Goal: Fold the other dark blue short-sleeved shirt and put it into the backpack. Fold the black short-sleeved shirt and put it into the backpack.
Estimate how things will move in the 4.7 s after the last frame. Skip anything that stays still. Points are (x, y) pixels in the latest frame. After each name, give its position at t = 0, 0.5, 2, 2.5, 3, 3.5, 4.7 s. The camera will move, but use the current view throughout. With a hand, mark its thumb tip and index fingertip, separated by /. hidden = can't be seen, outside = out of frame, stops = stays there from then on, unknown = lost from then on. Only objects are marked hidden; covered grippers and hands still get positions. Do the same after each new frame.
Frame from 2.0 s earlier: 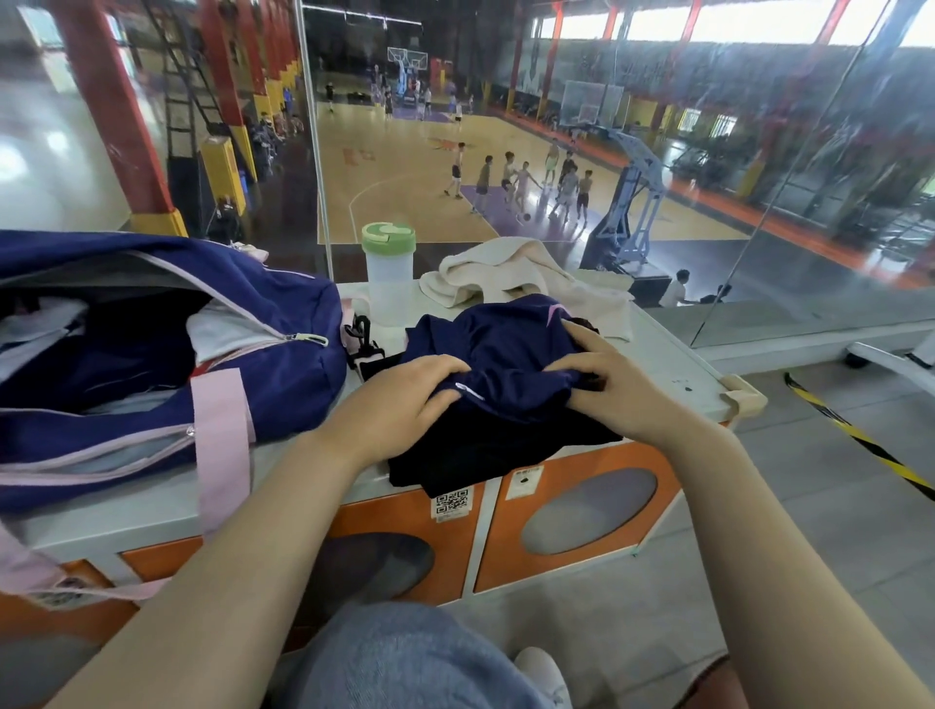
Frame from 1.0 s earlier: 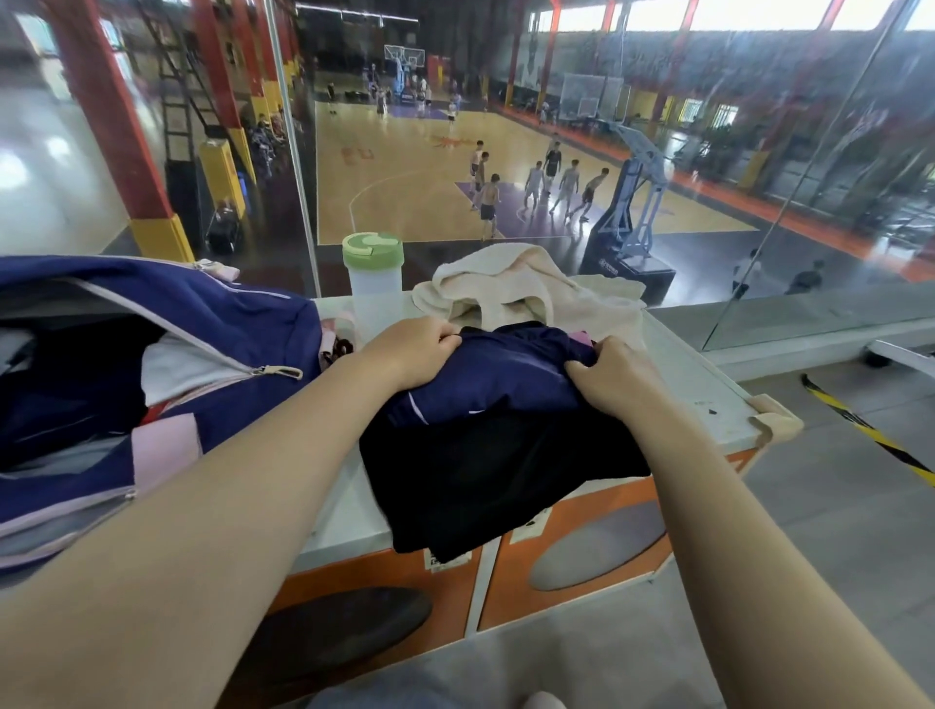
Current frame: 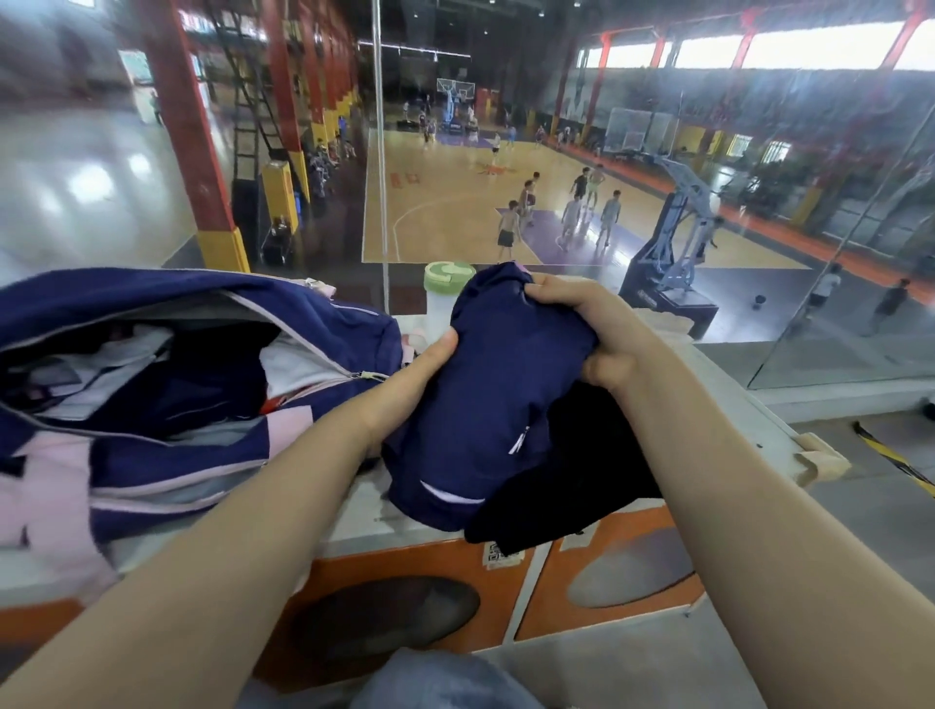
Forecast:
dark blue short-sleeved shirt: (489, 392) (293, 419) (149, 328) (243, 339) (303, 355) (297, 369) (310, 351)
blue duffel bag with pink straps: (175, 402) (175, 402) (224, 405) (220, 396) (217, 394) (215, 392) (212, 385)
left hand: (471, 330)/(486, 366) (280, 386)/(299, 405) (144, 328)/(187, 310) (231, 318)/(265, 318) (273, 327)/(282, 317) (264, 332)/(296, 313) (313, 346)/(310, 309)
right hand: (523, 294)/(500, 285) (363, 316)/(347, 317) (290, 319)/(302, 291) (314, 291)/(318, 297) (319, 279)/(313, 278) (322, 285)/(315, 264) (338, 317)/(341, 301)

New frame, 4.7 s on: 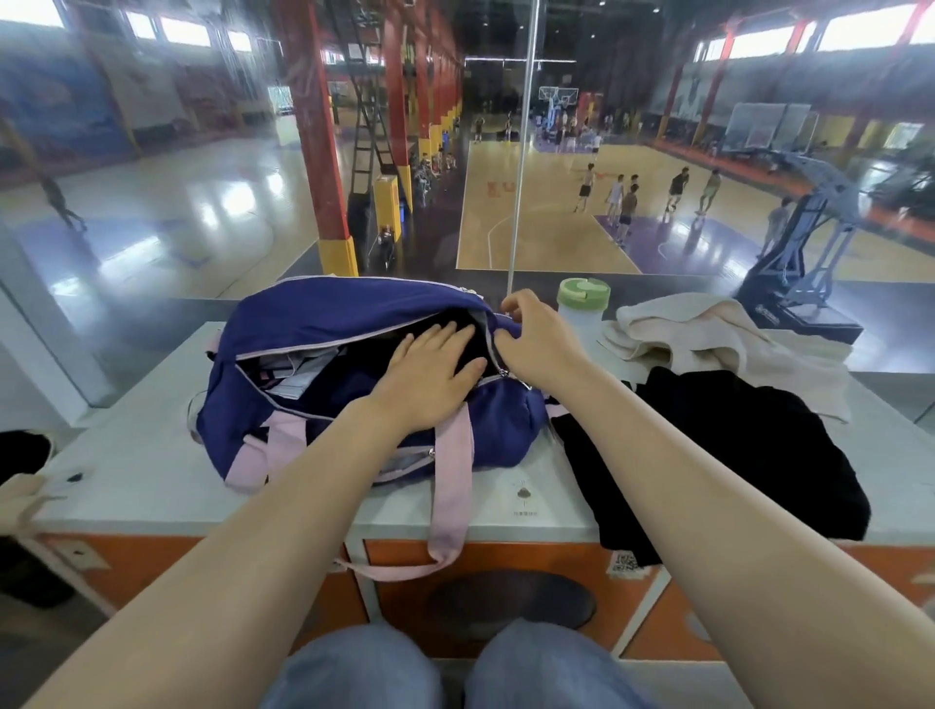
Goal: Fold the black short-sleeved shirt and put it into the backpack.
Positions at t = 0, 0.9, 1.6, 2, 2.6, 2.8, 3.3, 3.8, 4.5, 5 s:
black short-sleeved shirt: (730, 453) (710, 445) (699, 459) (723, 447) (708, 429) (724, 413) (757, 440) (754, 462) (736, 417) (622, 395)
blue duffel bag with pink straps: (368, 380) (335, 375) stops
left hand: (477, 354)/(471, 321) (735, 498)/(714, 446) (663, 548)/(645, 447) (660, 478)/(664, 458) (654, 426)/(661, 422) (718, 423)/(719, 383) (812, 475)/(816, 436) (733, 432)/(724, 391) (686, 384)/(692, 395) (570, 334)/(598, 343)
right hand: (500, 330)/(501, 315) (828, 480)/(834, 442) (825, 490)/(852, 467) (667, 519)/(676, 461) (732, 441)/(732, 469) (748, 435)/(751, 423) (832, 491)/(854, 495) (822, 475)/(831, 481) (808, 401)/(785, 382) (691, 405)/(671, 361)

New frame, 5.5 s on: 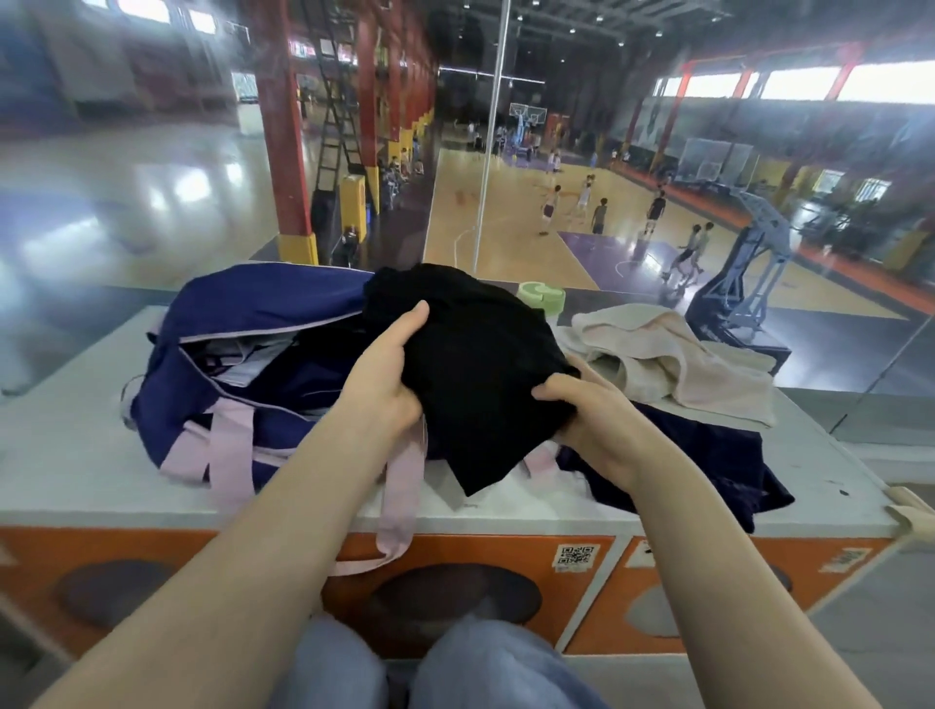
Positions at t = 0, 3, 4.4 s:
black short-sleeved shirt: (475, 373) (314, 337) (312, 333)
blue duffel bag with pink straps: (270, 377) (366, 377) (357, 370)
left hand: (438, 308)/(447, 313) (270, 259)/(295, 233) (273, 257)/(288, 213)
right hand: (527, 390)/(522, 359) (354, 310)/(359, 293) (291, 365)/(331, 310)

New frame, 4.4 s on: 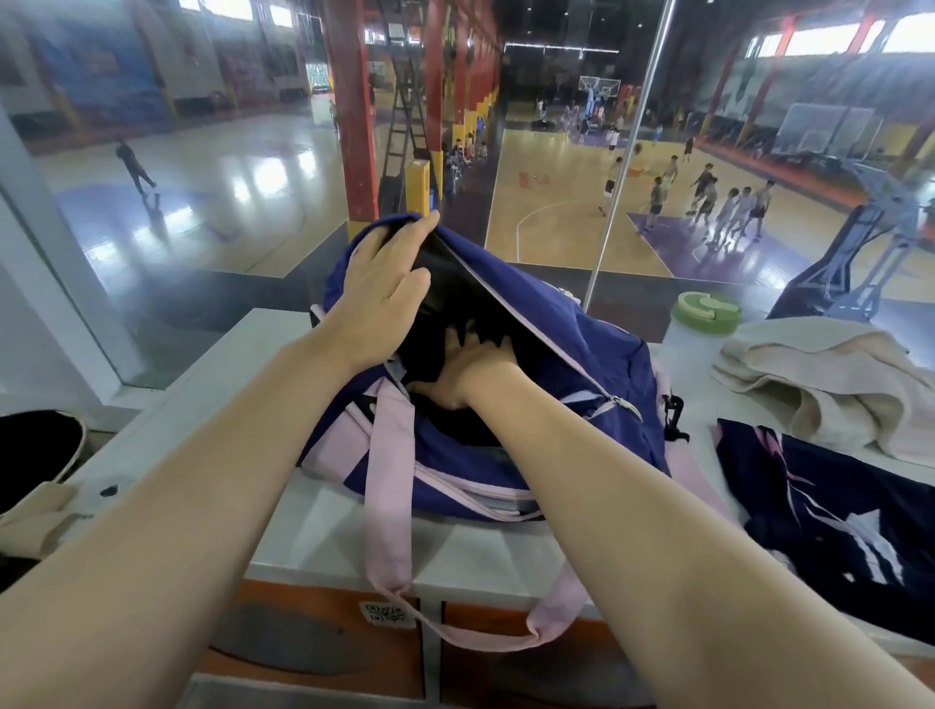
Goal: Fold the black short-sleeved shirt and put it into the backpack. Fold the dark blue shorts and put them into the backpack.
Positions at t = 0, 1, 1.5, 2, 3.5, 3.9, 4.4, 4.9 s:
black short-sleeved shirt: (438, 351) (460, 347) (454, 350) (450, 339) (487, 381) stops
blue duffel bag with pink straps: (475, 387) (477, 384) (464, 380) (477, 370) (458, 378) (444, 376) stops
left hand: (417, 268)/(430, 213) (427, 317)/(444, 287) (431, 283)/(446, 249) (469, 240)/(489, 200) (563, 303)/(571, 301) (726, 370)/(733, 344) (860, 548)/(832, 497) (884, 562)/(875, 535)
right hand: (415, 386)/(453, 321) (415, 391)/(445, 339) (413, 393)/(448, 336) (409, 381)/(444, 339) (538, 367)/(527, 364) (736, 446)/(717, 409) outside outside

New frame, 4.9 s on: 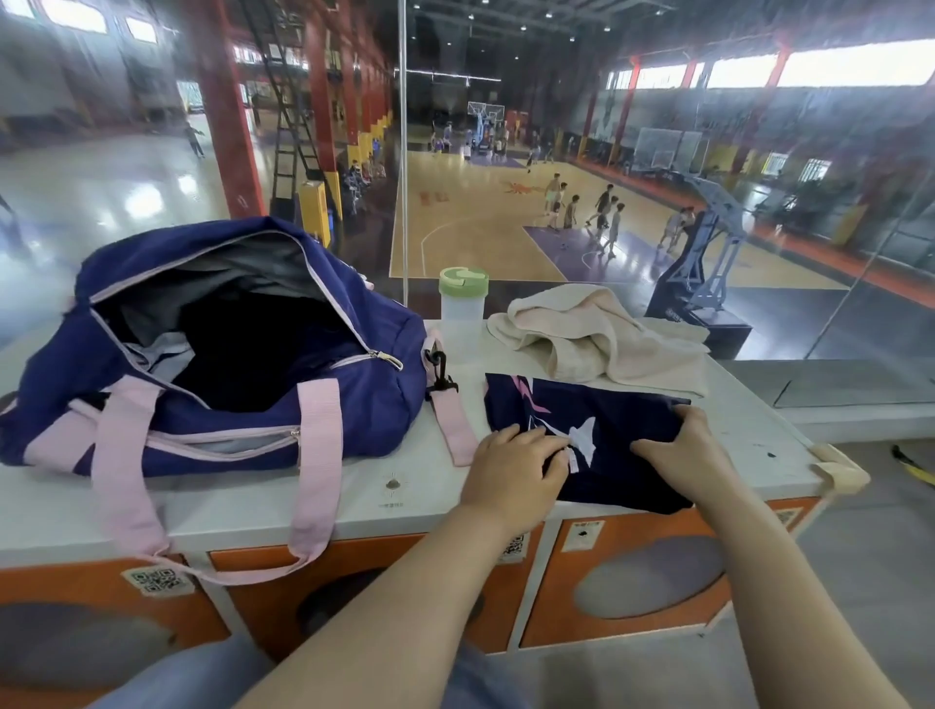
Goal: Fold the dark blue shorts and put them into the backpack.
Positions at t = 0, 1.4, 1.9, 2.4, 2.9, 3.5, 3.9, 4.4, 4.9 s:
dark blue shorts: (592, 441) (544, 441) (540, 431) (534, 425) (471, 334) (244, 357) (200, 340) (211, 358) (194, 341)
blue duffel bag with pink straps: (226, 355) (226, 355) (226, 355) (226, 355) (226, 355) (231, 362) (223, 362) (204, 361) (191, 354)
left hand: (559, 446)/(567, 432) (516, 420)/(532, 403) (500, 429)/(515, 407) (489, 445)/(513, 416) (326, 345)/(352, 322) (110, 385)/(125, 366) (57, 366)/(62, 360) (13, 349)/(48, 361) (10, 336)/(39, 344)
right hand: (638, 443)/(675, 411) (556, 394)/(533, 376) (564, 418)/(568, 455) (520, 420)/(520, 405) (461, 315)/(450, 311) (212, 332)/(203, 328) (149, 297)/(140, 302) (161, 342)/(166, 336) (130, 293)/(137, 297)

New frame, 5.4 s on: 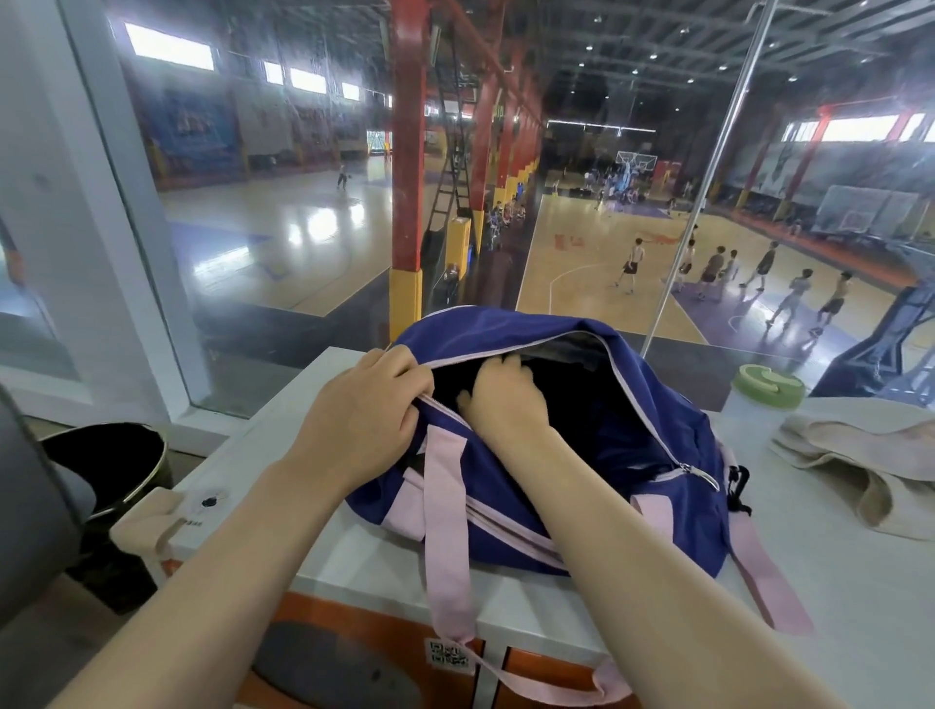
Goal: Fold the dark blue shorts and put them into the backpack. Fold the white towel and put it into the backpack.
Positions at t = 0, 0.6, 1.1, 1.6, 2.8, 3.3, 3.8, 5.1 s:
white towel: (869, 468) (869, 468) (869, 468) (869, 468) (869, 468) (869, 468) (895, 474) (881, 507)
left hand: (407, 395)/(416, 401) (417, 394)/(425, 412) (433, 378)/(438, 342) (418, 407)/(444, 328) (576, 413)/(582, 358) (793, 528)/(788, 465) (802, 574)/(815, 515) (810, 580)/(817, 523)
right hand: (464, 386)/(489, 362) (438, 412)/(436, 385) (425, 423)/(431, 380) (415, 437)/(425, 395) (613, 447)/(611, 399) (879, 515)/(881, 464) (884, 512)/(930, 476) (914, 548)/(904, 546)

